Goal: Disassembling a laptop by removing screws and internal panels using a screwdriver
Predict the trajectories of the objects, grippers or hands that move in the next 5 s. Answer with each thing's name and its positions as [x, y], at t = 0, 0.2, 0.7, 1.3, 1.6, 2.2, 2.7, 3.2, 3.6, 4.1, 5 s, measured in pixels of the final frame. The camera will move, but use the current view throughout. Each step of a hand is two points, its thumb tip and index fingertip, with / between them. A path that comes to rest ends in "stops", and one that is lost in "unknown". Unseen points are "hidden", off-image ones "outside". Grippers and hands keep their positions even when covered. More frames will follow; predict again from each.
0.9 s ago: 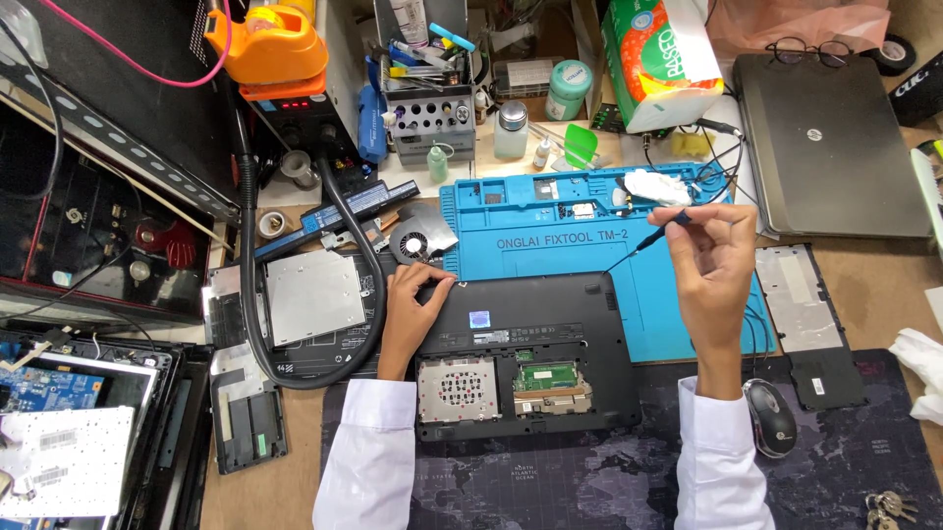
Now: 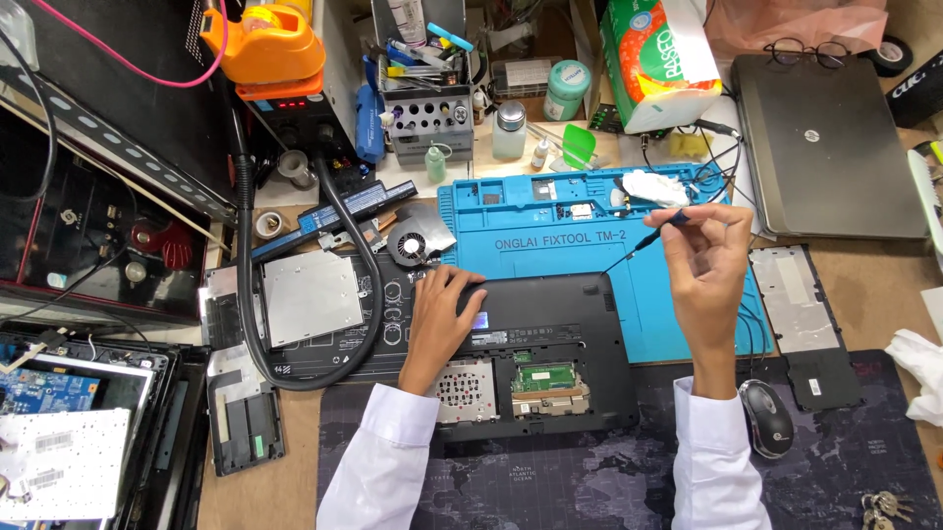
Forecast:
black precision screwdriver: [648, 238] [647, 243] [645, 243] [641, 237] [564, 264] [574, 264] [578, 279] stops
tiny screw: [604, 272] [605, 272] [604, 273] [561, 273] [495, 295] hidden hidden hidden hidden hidden hidden
left hand: [483, 293]/[482, 285] [483, 293]/[481, 285] [483, 293]/[482, 286] [488, 299]/[486, 286] [493, 305]/[489, 296] [490, 299]/[486, 302] [480, 288]/[482, 299] [484, 295]/[493, 292] [480, 293]/[482, 287] [473, 237]/[473, 238] [466, 195]/[462, 200]
right hand: [663, 224]/[685, 215] [658, 227]/[688, 219] [654, 230]/[689, 216] [671, 221]/[713, 209] [603, 244]/[635, 233] [609, 246]/[638, 237] [605, 250]/[626, 233] stops

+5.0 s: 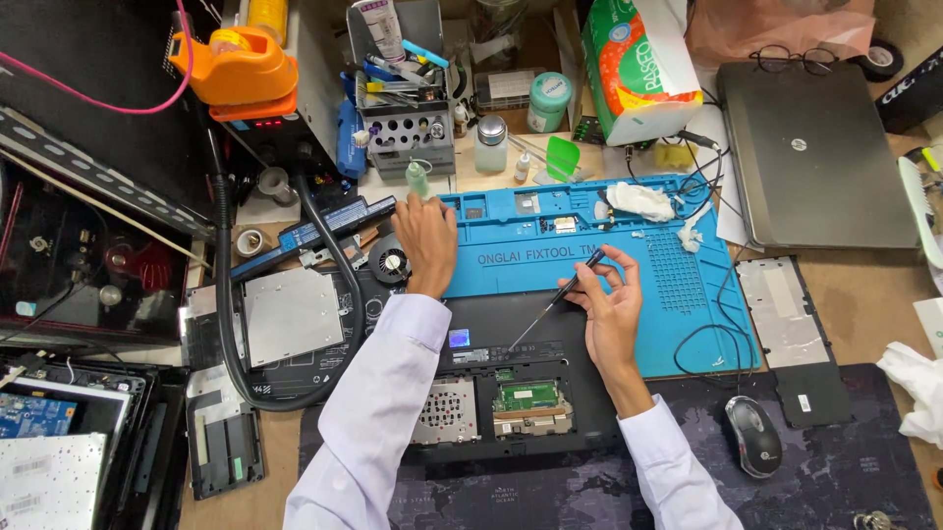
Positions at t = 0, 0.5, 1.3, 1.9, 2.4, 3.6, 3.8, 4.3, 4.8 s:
black precision screwdriver: [560, 294] [560, 294] [562, 291] [493, 268] [448, 278] [430, 287] [428, 281] [430, 284] [436, 279]
left hand: [448, 210]/[444, 216] [452, 222]/[453, 225] [427, 309]/[433, 299] [425, 311]/[432, 304] [420, 311]/[430, 304] [414, 318]/[427, 307] stops
right hand: [583, 267]/[604, 248] [583, 267]/[606, 247] [586, 265]/[608, 246] [517, 244]/[544, 217] [458, 269]/[472, 243] [420, 282]/[434, 270] [423, 270]/[431, 257] [436, 275]/[428, 257] [423, 277]/[442, 252]

